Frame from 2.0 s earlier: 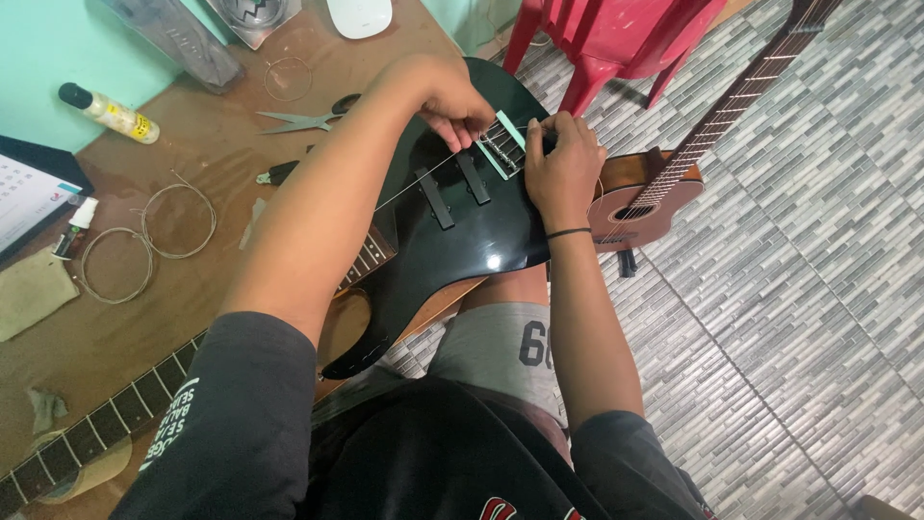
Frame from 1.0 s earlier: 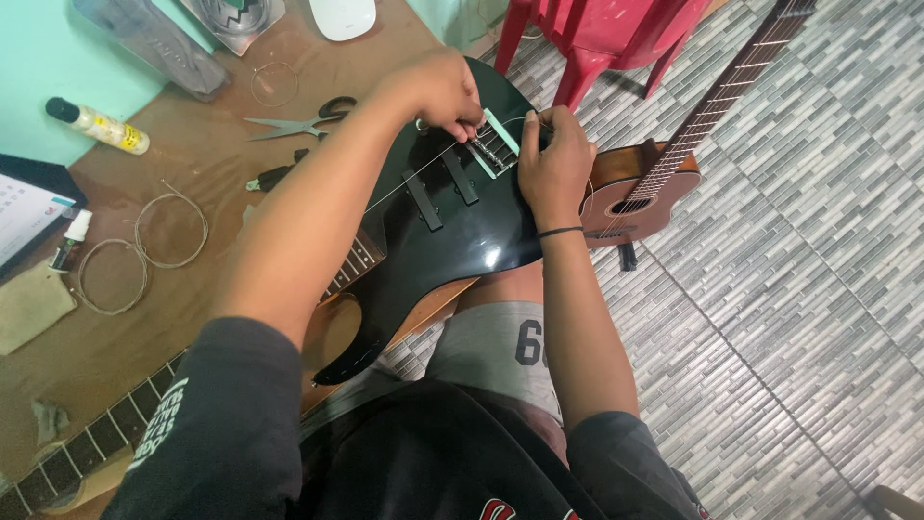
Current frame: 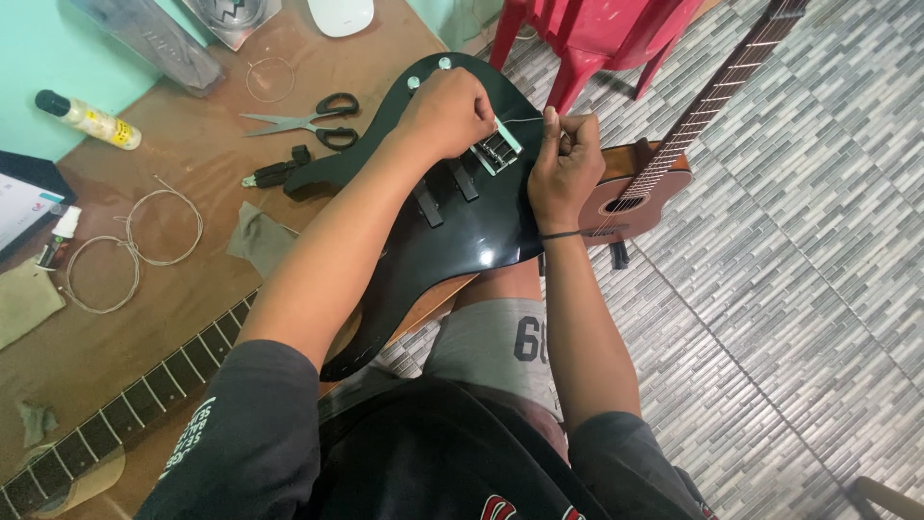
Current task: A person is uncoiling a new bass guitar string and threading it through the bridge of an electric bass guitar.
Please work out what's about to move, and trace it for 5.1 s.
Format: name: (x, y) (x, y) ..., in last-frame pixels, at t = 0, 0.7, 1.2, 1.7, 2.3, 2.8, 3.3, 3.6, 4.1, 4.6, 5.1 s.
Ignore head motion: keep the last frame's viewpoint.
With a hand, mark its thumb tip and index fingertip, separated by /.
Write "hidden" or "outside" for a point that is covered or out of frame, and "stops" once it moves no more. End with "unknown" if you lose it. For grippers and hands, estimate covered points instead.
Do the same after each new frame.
long metal guitar string: (528, 120) (533, 118) (537, 118) (524, 119) (501, 195) (505, 196) (506, 198) (506, 199) (515, 201) (521, 204) (513, 201)
left hand: (492, 118)/(475, 138) (488, 121)/(486, 124) (484, 124)/(486, 132) (484, 119)/(487, 133) (483, 124)/(490, 129) (490, 126)/(488, 131) (471, 127)/(491, 127) (478, 133)/(491, 121) (476, 130)/(491, 127) (488, 126)/(489, 123) (469, 130)/(486, 126)
right hand: (553, 112)/(558, 140) (560, 110)/(559, 133) (562, 109)/(561, 130) (531, 108)/(544, 137) (512, 130)/(508, 139) (504, 125)/(505, 131) (502, 134)/(501, 130) (502, 138)/(498, 126) (500, 136)/(502, 128) (507, 135)/(500, 124) (508, 127)/(522, 141)

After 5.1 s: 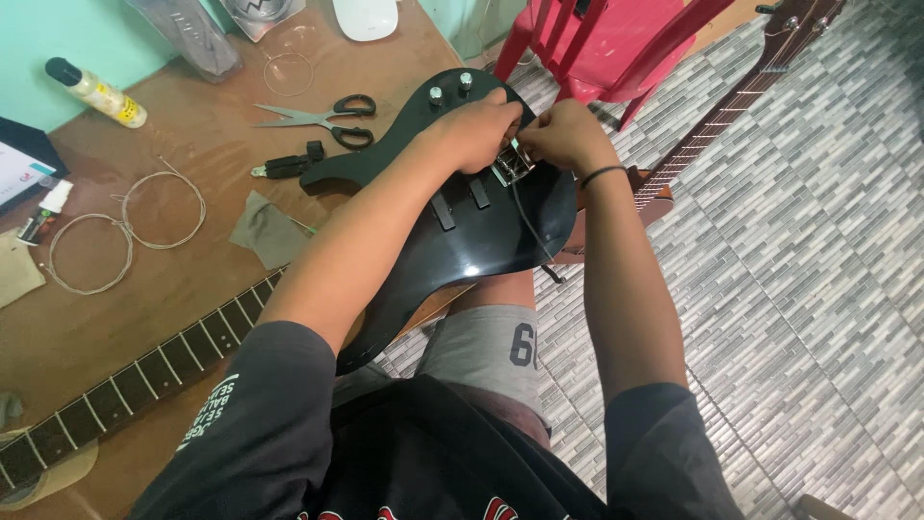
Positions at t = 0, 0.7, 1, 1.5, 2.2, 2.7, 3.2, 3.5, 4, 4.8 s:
long metal guitar string: (523, 211) (509, 131) (507, 127) (518, 135) (515, 137) (508, 133) (513, 128) stops
left hand: (486, 141)/(501, 139) (507, 151)/(499, 152) (509, 163)/(503, 156) (504, 164)/(502, 149) (515, 166)/(496, 148) (517, 171)/(495, 149) (516, 170)/(497, 147) (516, 166)/(500, 147) (506, 135)/(497, 131) (516, 157)/(500, 148)
right hand: (524, 142)/(538, 155) (518, 134)/(532, 146) (517, 130)/(524, 146) (521, 130)/(527, 143) (521, 135)/(519, 151) (511, 132)/(514, 132) (516, 128)/(513, 128) (516, 129)/(516, 130) (516, 125)/(512, 133) (520, 128)/(521, 137)

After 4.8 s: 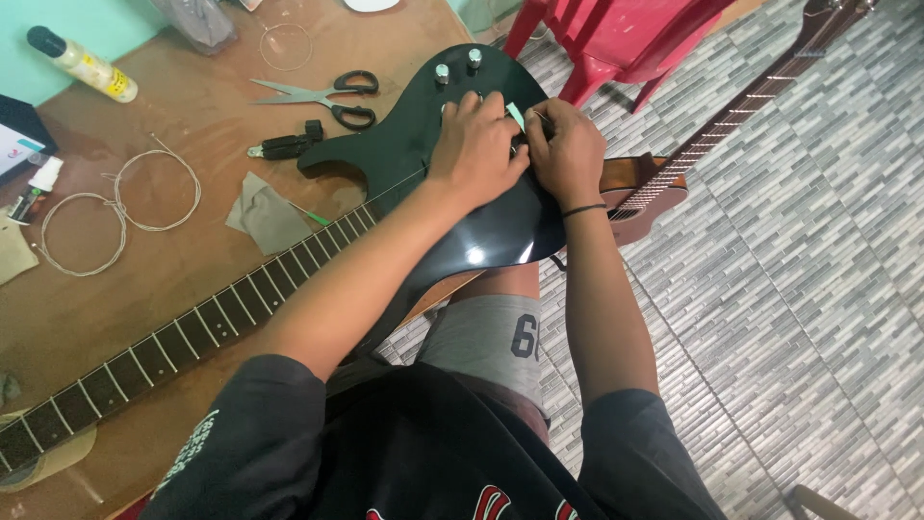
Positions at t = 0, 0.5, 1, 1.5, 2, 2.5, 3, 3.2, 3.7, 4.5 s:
left hand: (527, 145)/(509, 135) (524, 155)/(510, 134) (516, 133)/(507, 138) (506, 130)/(510, 123) (516, 132)/(516, 129) (517, 129)/(510, 132) (522, 116)/(522, 119) (521, 116)/(525, 119) (511, 130)/(509, 128) (508, 127)/(501, 137)
right hand: (531, 115)/(532, 124) (527, 112)/(528, 109) (519, 110)/(529, 130) (523, 114)/(535, 130) (533, 126)/(522, 129) (533, 126)/(528, 119) (531, 120)/(533, 124) (531, 121)/(533, 124) (531, 119)/(531, 128) (543, 107)/(550, 115)

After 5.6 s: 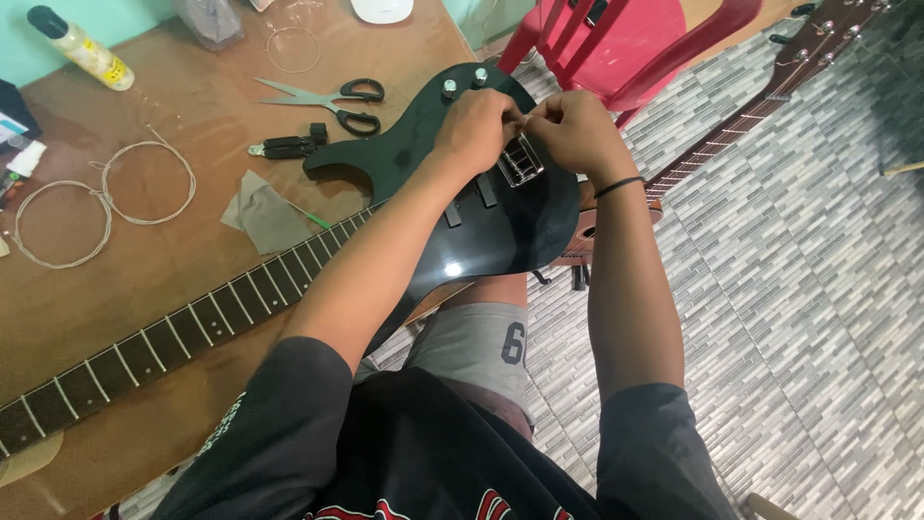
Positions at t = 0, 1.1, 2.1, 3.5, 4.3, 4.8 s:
long metal guitar string: (523, 121) (534, 186) (539, 197) outside (443, 422) (206, 341)
left hand: (520, 124)/(522, 123) (510, 125)/(510, 138) (533, 126)/(525, 130) outside (119, 427)/(216, 404) (138, 434)/(221, 405)
right hand: (531, 120)/(542, 144) (530, 130)/(542, 129) (548, 128)/(556, 127) (657, 363)/(645, 362) (528, 314)/(506, 357) (360, 363)/(333, 335)

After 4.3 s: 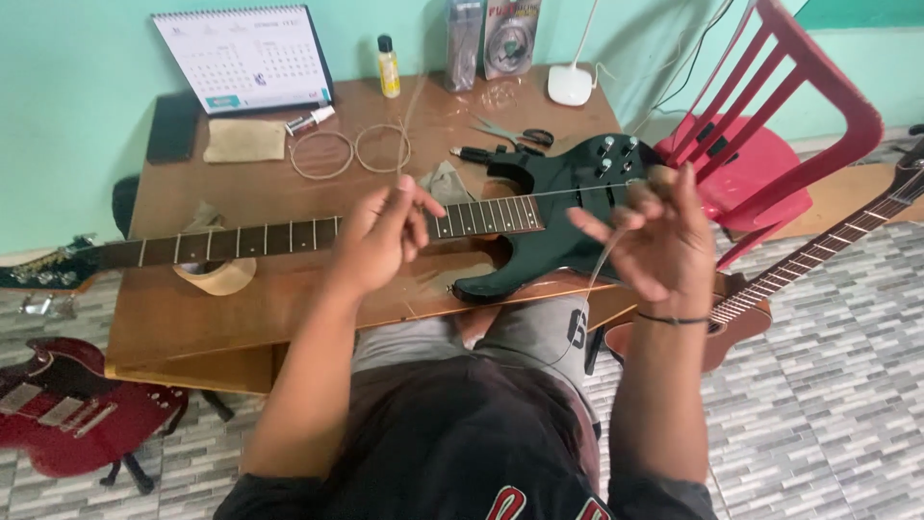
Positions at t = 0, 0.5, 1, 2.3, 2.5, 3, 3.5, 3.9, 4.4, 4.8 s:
long metal guitar string: (603, 253) (472, 147) (489, 197) (549, 248) (548, 241) (504, 232) (442, 197) (538, 229) (454, 179) (466, 192)
left hand: (402, 178)/(439, 210) (415, 182)/(449, 203) (468, 216)/(470, 228) (490, 274)/(491, 262) (484, 267)/(490, 258) (413, 260)/(409, 248) (379, 203)/(381, 202) (444, 230)/(452, 208) (381, 209)/(397, 173) (412, 217)/(424, 185)
right hand: (697, 172)/(673, 199) (548, 207)/(531, 190) (529, 222)/(520, 208) (513, 248)/(513, 247) (525, 230)/(506, 232) (774, 162)/(740, 128) (732, 176)/(714, 126) (491, 205)/(486, 206) (524, 163)/(506, 168) (513, 171)/(476, 171)

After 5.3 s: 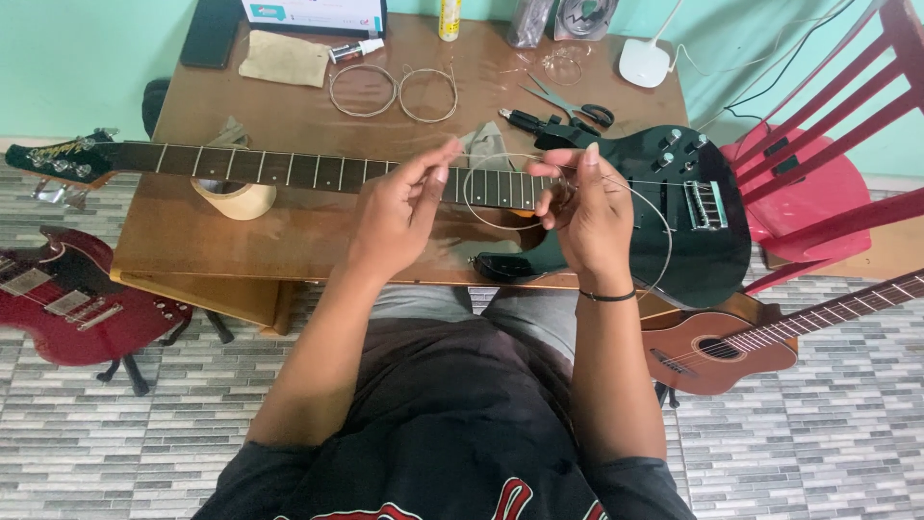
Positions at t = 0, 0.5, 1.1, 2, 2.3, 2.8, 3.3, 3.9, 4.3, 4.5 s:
long metal guitar string: (520, 156) (517, 164) (524, 171) (487, 149) (462, 162) (549, 197) (556, 212) (469, 165) (451, 131) (516, 161)
left hand: (443, 175)/(459, 143) (460, 201)/(464, 193) (493, 170)/(499, 196) (405, 100)/(423, 133) (364, 102)/(389, 135) (474, 143)/(492, 182) (477, 143)/(486, 189) (370, 106)/(393, 144) (305, 95)/(333, 124) (385, 121)/(414, 155)
right hand: (591, 148)/(548, 155) (592, 145)/(554, 154) (558, 149)/(522, 155) (565, 238)/(565, 237) (688, 217)/(670, 231) (683, 160)/(660, 173) (610, 172)/(597, 194) (575, 229)/(557, 236) (756, 210)/(726, 221) (713, 198)/(695, 204)

